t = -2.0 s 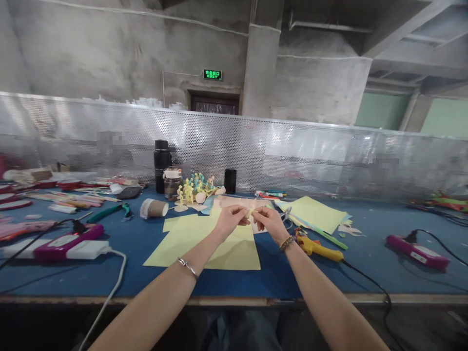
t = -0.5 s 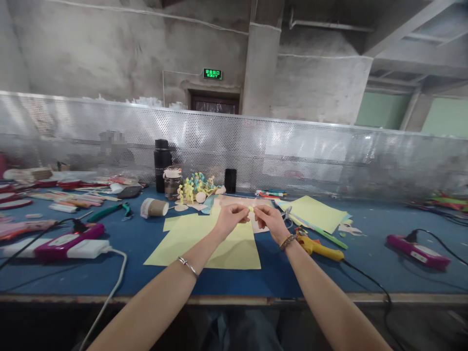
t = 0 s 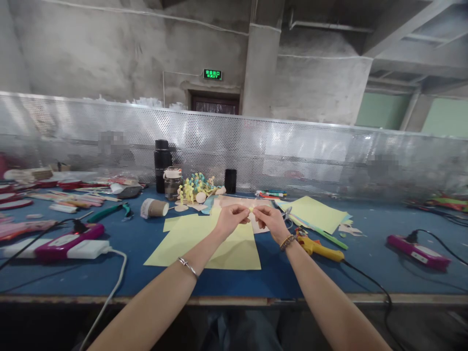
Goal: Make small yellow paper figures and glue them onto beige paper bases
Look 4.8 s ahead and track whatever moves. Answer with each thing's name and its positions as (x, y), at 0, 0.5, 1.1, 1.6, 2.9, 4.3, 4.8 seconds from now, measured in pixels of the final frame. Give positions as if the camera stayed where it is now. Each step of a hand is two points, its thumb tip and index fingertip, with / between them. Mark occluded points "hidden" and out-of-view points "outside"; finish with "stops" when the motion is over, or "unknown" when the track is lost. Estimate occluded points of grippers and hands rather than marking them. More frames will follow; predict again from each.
yellow paper strip: (252, 210) (252, 211) (251, 209) (251, 211) (251, 210) (249, 221) (245, 207)

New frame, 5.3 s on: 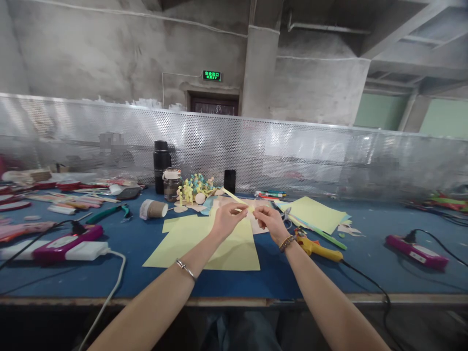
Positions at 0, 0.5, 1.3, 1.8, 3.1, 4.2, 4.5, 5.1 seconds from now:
yellow paper strip: (244, 205) (253, 217) (249, 214) (249, 215) (254, 220) (245, 204) (247, 203) (247, 215)

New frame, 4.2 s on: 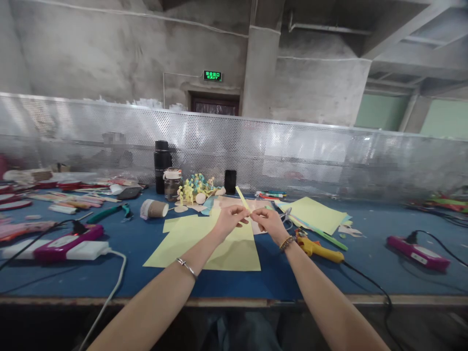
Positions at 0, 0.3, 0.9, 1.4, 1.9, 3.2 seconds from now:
yellow paper strip: (246, 205) (248, 204) (248, 215) (249, 218) (249, 215) (252, 219)

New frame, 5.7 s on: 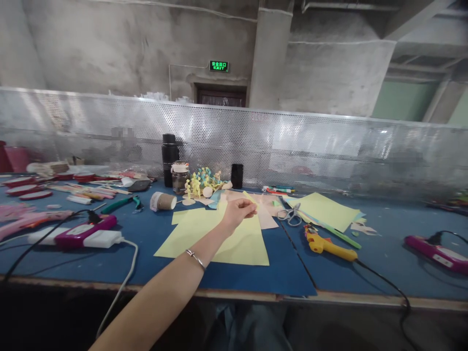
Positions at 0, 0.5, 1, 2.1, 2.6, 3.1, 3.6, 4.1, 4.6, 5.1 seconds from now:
left hand: (258, 205)/(255, 208) (259, 205)/(255, 208) (259, 204)/(255, 208) (254, 202)/(252, 206) (249, 197)/(247, 198) (255, 202)/(256, 200) stops

